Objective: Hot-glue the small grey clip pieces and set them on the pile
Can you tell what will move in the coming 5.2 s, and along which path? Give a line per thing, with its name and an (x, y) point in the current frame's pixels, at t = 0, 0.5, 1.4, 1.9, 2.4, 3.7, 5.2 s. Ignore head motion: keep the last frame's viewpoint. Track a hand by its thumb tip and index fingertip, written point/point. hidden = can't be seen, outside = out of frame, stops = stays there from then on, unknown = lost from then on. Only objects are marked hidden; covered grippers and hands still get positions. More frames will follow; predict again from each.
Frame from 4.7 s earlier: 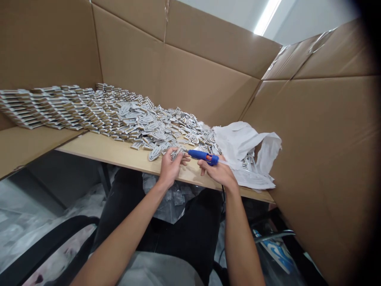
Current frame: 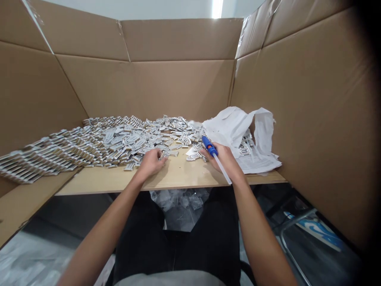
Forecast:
blue hot glue gun: (210, 146) (211, 148) (236, 136) (246, 138) (257, 139) (198, 149) (189, 151)
translucent white wad: hidden hidden hidden hidden (198, 113) (178, 162) hidden
right hand: (202, 151)/(210, 154) (202, 155)/(210, 156) (223, 137)/(227, 143) unknown

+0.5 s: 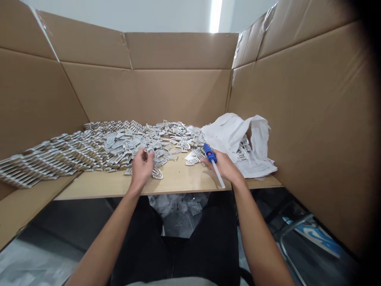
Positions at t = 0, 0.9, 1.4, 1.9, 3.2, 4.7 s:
blue hot glue gun: (210, 153) (234, 142) (244, 144) (254, 145) (197, 153) (189, 156)
translucent white wad: hidden hidden hidden (197, 118) (178, 167) hidden
right hand: (201, 160)/(209, 161) (222, 142)/(225, 149) unknown

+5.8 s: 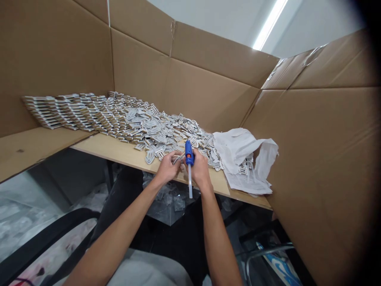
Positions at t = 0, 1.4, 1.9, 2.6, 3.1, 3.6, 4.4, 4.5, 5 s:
blue hot glue gun: (189, 153) (194, 157) (194, 157) (189, 156) (190, 157) (190, 157) (184, 158) (184, 153) (201, 155)
small grey clip piece: (178, 159) (175, 159) (175, 155) (174, 154) (175, 152) (175, 152) (173, 152) (174, 152) (180, 158)
left hand: (186, 159)/(183, 156) (181, 158)/(176, 152) (181, 157)/(174, 149) (182, 156)/(178, 151) (182, 156)/(179, 150) (183, 155)/(179, 150) (180, 156)/(175, 149) (180, 155)/(175, 150) (181, 154)/(176, 159)
right hand: (186, 161)/(189, 159) (189, 160)/(190, 167) (189, 160)/(191, 168) (185, 159)/(187, 165) (185, 159)/(188, 166) (185, 159)/(188, 166) (178, 162)/(183, 165) (183, 158)/(185, 160) (194, 158)/(199, 161)

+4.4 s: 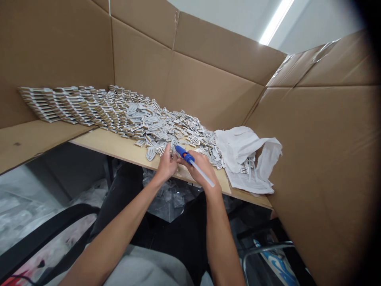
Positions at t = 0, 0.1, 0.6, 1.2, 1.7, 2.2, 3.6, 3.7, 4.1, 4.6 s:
blue hot glue gun: (185, 155) (186, 151) (203, 153) (196, 156) (196, 156) (196, 156) (208, 146) (211, 145) (210, 148) (188, 154)
small grey clip piece: (174, 149) (175, 149) (181, 155) (180, 156) (180, 156) (180, 156) (178, 143) (174, 132) hidden hidden
left hand: (181, 153)/(176, 146) (182, 152)/(176, 147) (182, 151)/(177, 156) (181, 151)/(175, 155) (181, 151)/(175, 155) (181, 151)/(175, 155) (181, 139)/(178, 142) (176, 129)/(174, 132) (178, 137)/(177, 138) (170, 156)/(166, 146)
right hand: (179, 160)/(184, 162) (185, 156)/(187, 158) (196, 156)/(200, 159) (190, 159)/(194, 160) (189, 159)/(195, 161) (189, 159)/(196, 164) (199, 149)/(204, 154) (202, 148)/(205, 153) (202, 150)/(206, 155) (184, 161)/(188, 159)

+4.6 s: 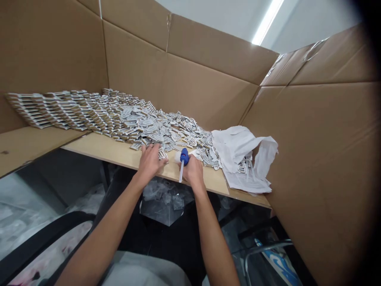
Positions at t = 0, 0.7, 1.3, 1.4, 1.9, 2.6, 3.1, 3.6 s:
blue hot glue gun: (185, 156) (197, 154) (205, 151) (204, 151) (194, 151) (190, 153) (193, 154) (189, 160)
small grey clip piece: (163, 155) (167, 155) (181, 159) (182, 159) (184, 160) (182, 160) (177, 154) (172, 154)
left hand: (166, 159)/(162, 149) (170, 155)/(170, 158) (183, 152)/(183, 158) (184, 154)/(184, 159) (185, 160)/(188, 159) (188, 160)/(187, 160) (183, 155)/(179, 154) (180, 159)/(177, 153)
right hand: (181, 164)/(185, 161) (193, 161)/(193, 161) (199, 155)/(199, 156) (196, 154)/(196, 156) (193, 159)/(191, 158) (192, 162)/(189, 155) (187, 157)/(189, 161) (183, 164)/(187, 168)

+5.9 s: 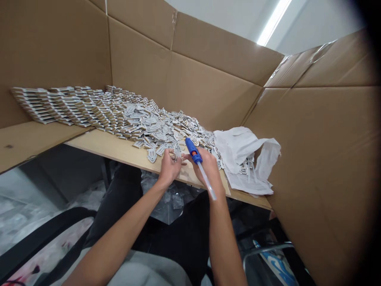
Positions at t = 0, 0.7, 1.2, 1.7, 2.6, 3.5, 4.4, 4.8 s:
blue hot glue gun: (193, 151) (194, 157) (193, 157) (194, 157) (186, 160) (204, 150) (193, 149) (195, 151)
small grey clip piece: (177, 153) (178, 157) (177, 158) (178, 158) (175, 159) (166, 128) hidden hidden
left hand: (186, 155)/(177, 153) (179, 152)/(178, 155) (179, 153)/(177, 156) (179, 153)/(176, 158) (178, 153)/(174, 158) (168, 130)/(163, 132) (144, 147)/(143, 147) (162, 150)/(159, 148)
right hand: (190, 155)/(190, 158) (189, 161)/(194, 166) (187, 162)/(194, 167) (188, 162)/(195, 169) (179, 165)/(183, 169) (197, 155)/(200, 157) (197, 160)/(194, 154) (198, 158)/(194, 155)

